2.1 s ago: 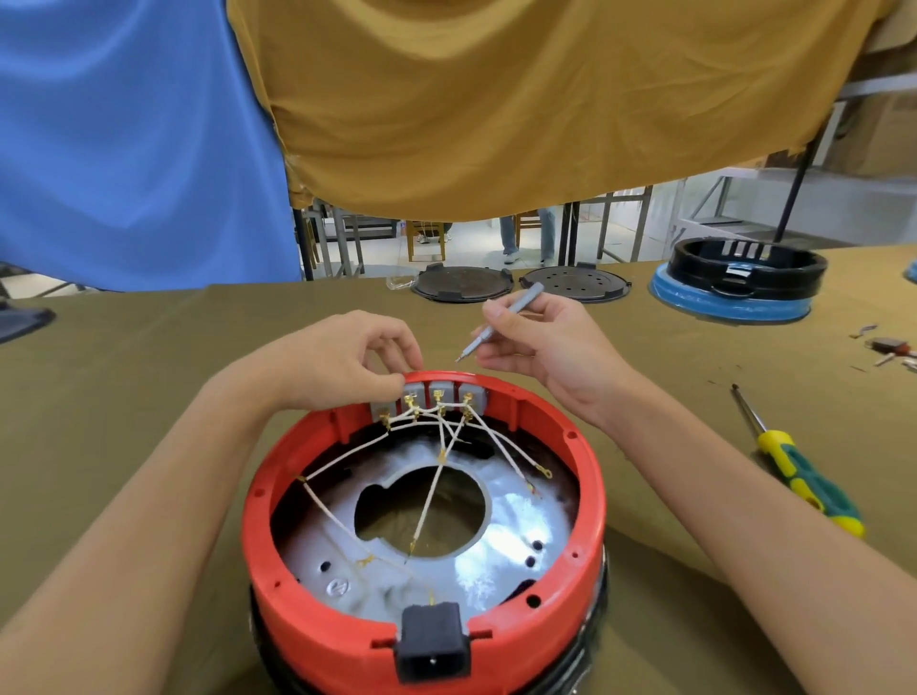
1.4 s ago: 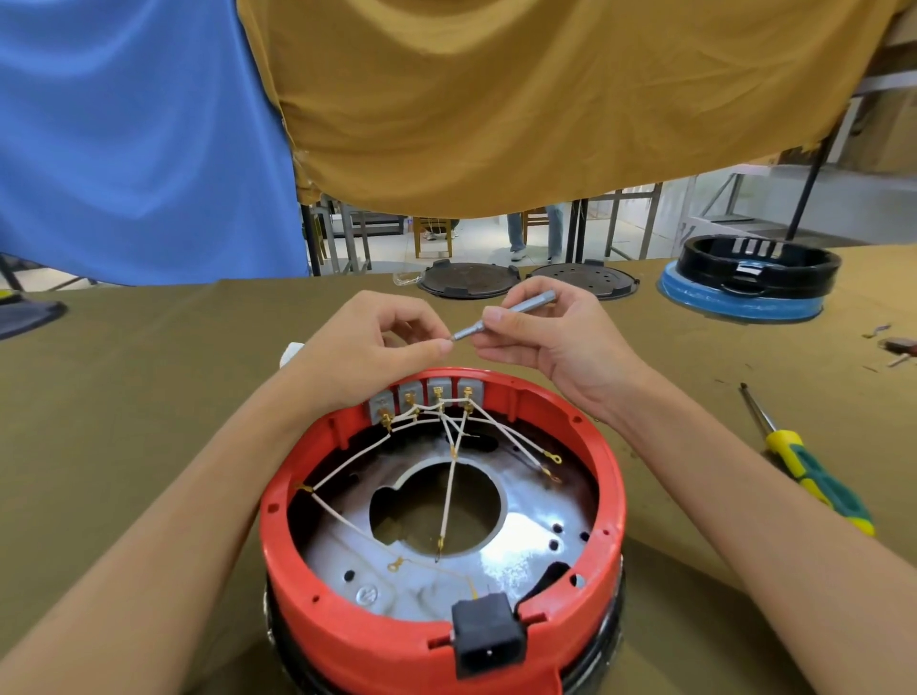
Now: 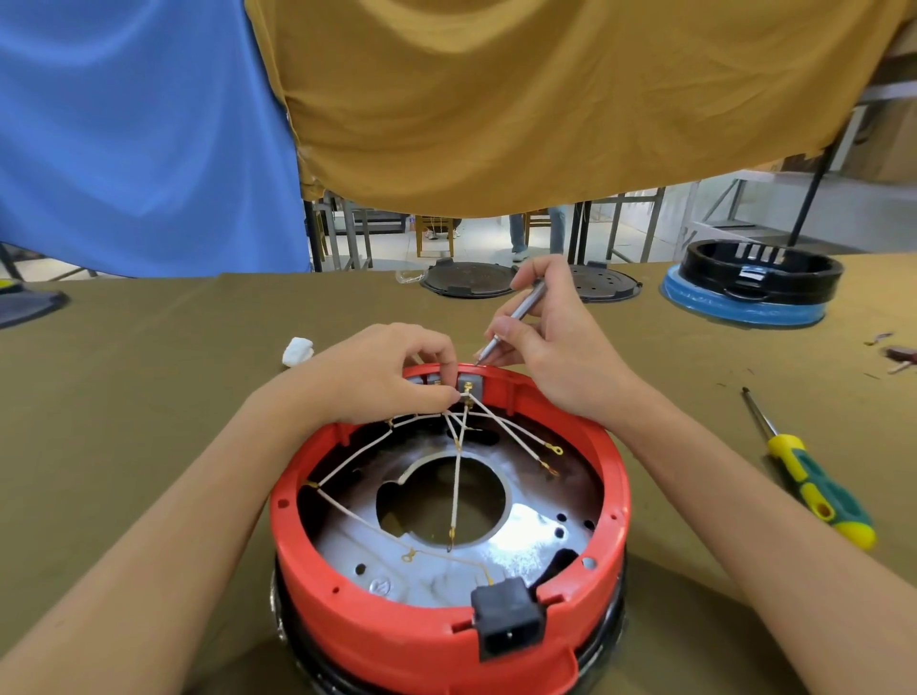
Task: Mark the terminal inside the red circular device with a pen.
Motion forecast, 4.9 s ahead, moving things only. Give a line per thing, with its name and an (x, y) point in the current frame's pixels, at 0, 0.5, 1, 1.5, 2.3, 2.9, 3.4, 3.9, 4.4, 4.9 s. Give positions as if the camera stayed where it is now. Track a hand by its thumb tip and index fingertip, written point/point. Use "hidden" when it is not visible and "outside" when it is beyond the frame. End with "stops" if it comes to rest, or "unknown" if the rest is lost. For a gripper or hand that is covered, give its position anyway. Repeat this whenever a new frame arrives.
gray pen-like tool: (512, 321) (507, 326) (503, 328) (488, 338) stops
left hand: (463, 394)/(454, 388) (467, 397)/(467, 398) stops
right hand: (503, 320)/(515, 292) (495, 328)/(508, 299) (491, 333)/(501, 303) (476, 343)/(484, 318) (483, 336)/(499, 310) (480, 336)/(488, 313) (482, 338)/(495, 313) stops

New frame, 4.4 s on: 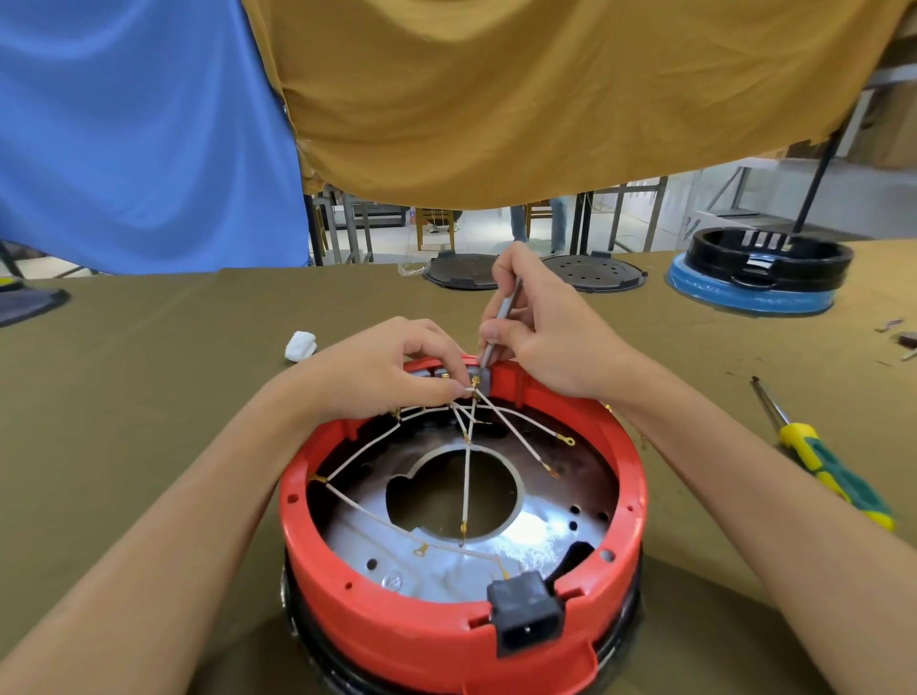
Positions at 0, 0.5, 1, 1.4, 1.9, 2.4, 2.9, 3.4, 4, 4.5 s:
gray pen-like tool: (500, 320) (499, 324) (498, 327) (516, 315) (528, 293) (540, 283) (527, 298) (548, 270) (600, 266) (683, 315)
white wire with multiple brass terminals: (477, 391) (477, 391) (473, 399) (477, 387) (452, 302) (404, 251) (405, 261) (450, 242) (500, 268) (597, 315)
left hand: (471, 390)/(477, 391) (469, 390)/(476, 390) (466, 394)/(474, 395) (471, 386)/(471, 390) (446, 317)/(451, 317) (404, 276)/(410, 259) (414, 295)/(413, 256) (425, 289)/(419, 257) (422, 282)/(430, 243) (439, 362)/(455, 351)
right hand: (490, 323)/(504, 297) (490, 327)/(503, 302) (485, 333)/(501, 305) (505, 309)/(531, 289) (530, 290)/(548, 288) (540, 285)/(533, 279) (519, 294)/(498, 275) (524, 255)/(529, 264) (575, 242)/(555, 264) (656, 297)/(654, 306)

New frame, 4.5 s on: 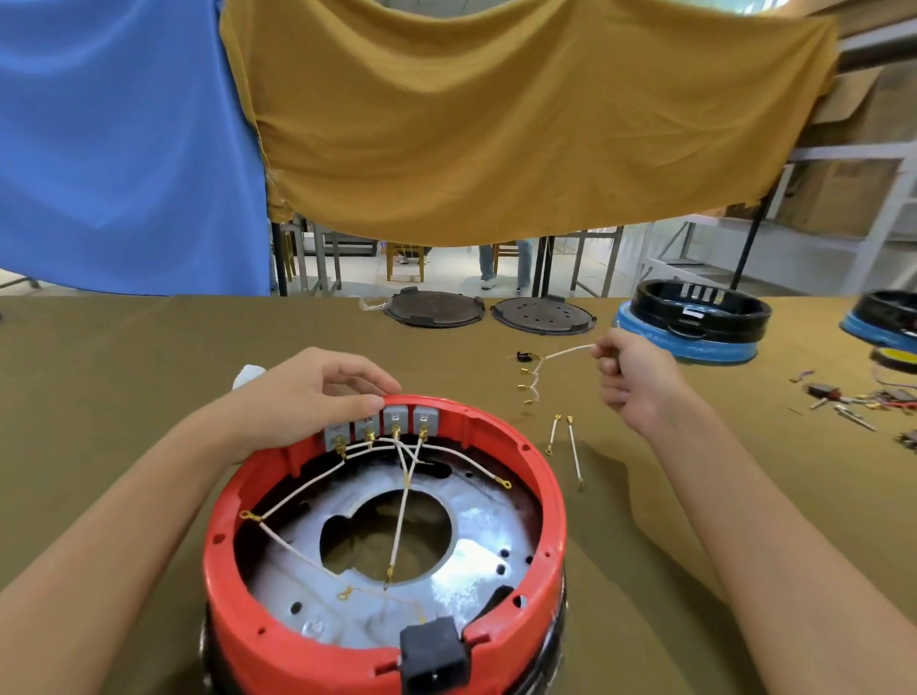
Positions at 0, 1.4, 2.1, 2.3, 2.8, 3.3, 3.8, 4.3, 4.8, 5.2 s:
red circular appliance housing: (385, 553) (385, 553) (409, 565) (412, 564) (412, 563) (410, 559) (398, 553) (390, 554) stops
gray pen-like tool: (619, 364) (595, 420) (509, 358) (496, 365) (473, 349) (469, 331) (483, 342) (478, 352) (463, 373) (462, 379)
white wire with multiple brass terminals: (543, 360) (554, 432) (548, 435) (548, 435) hidden hidden hidden hidden hidden hidden
left hand: (386, 403)/(402, 393) (383, 406)/(402, 394) (388, 417)/(417, 396) (378, 419)/(414, 400) (376, 419)/(419, 397) (376, 413)/(416, 396) (376, 406)/(417, 396) (422, 432)/(420, 433) (441, 437)/(421, 440) (444, 442)/(430, 451)
right hand: (595, 346)/(593, 354) (547, 383)/(556, 426) (490, 339)/(475, 340) (477, 350)/(468, 352) (464, 352)/(453, 340) (486, 336)/(488, 317) (492, 317)/(486, 313) (480, 323)/(483, 327) (455, 344)/(464, 349) (448, 357)/(459, 359)

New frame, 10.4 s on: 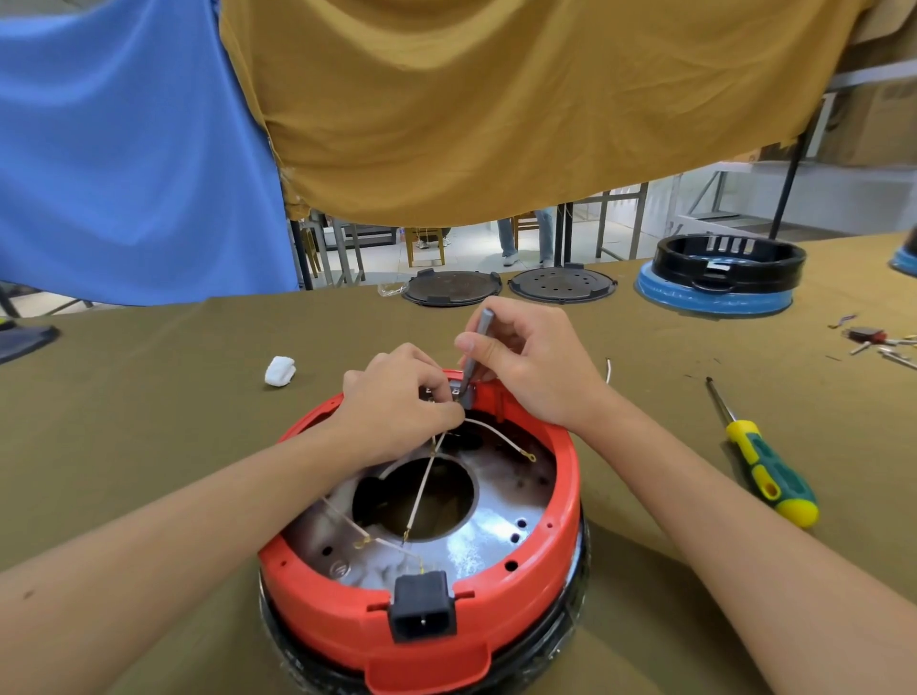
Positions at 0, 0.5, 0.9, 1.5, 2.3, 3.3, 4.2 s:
gray pen-like tool: (476, 353) (477, 352) (474, 353) (476, 351) (538, 302) (513, 311) (605, 324)
straight white wire with brass ends: (426, 477) (423, 475) (422, 476) (424, 484) (419, 450) (441, 417) (560, 357)
left hand: (457, 406)/(445, 419) (456, 408)/(445, 421) (457, 408)/(443, 421) (458, 410)/(444, 425) (486, 393)/(476, 406) (471, 339)/(474, 360) (418, 376)/(438, 371)
right hand: (460, 335)/(473, 349) (464, 332)/(476, 345) (462, 335)/(474, 348) (465, 333)/(476, 348) (552, 265)/(537, 292) (467, 305)/(470, 326) (570, 306)/(559, 323)

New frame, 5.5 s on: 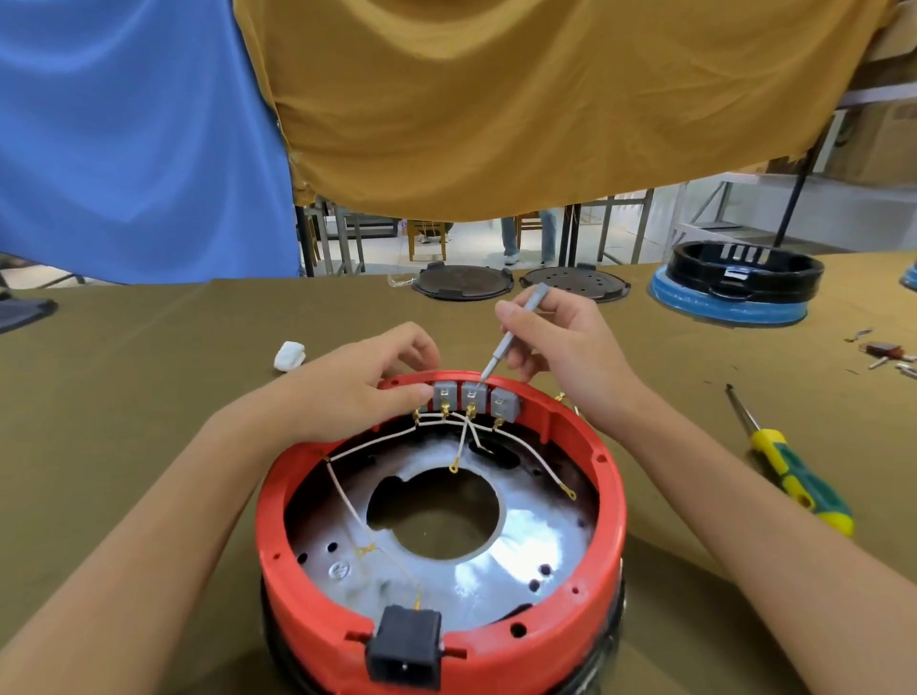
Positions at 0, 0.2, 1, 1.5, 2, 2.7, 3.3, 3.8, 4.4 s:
red circular appliance housing: (441, 533) (439, 533) (429, 516) stops
gray pen-like tool: (513, 332) (507, 340) (508, 340) (507, 341) (500, 353) (502, 346) stops
left hand: (433, 388)/(447, 371) (429, 395)/(438, 386) (480, 427)/(455, 435) (485, 418)/(478, 430) (483, 414)/(476, 423) (480, 414)/(474, 425) (475, 414)/(472, 427) (484, 419)/(481, 425) (479, 421)/(478, 428)
right hand: (499, 307)/(503, 330) (492, 309)/(503, 340) (494, 310)/(509, 340) (492, 312)/(505, 341) (476, 334)/(499, 359) (482, 324)/(498, 353) stops

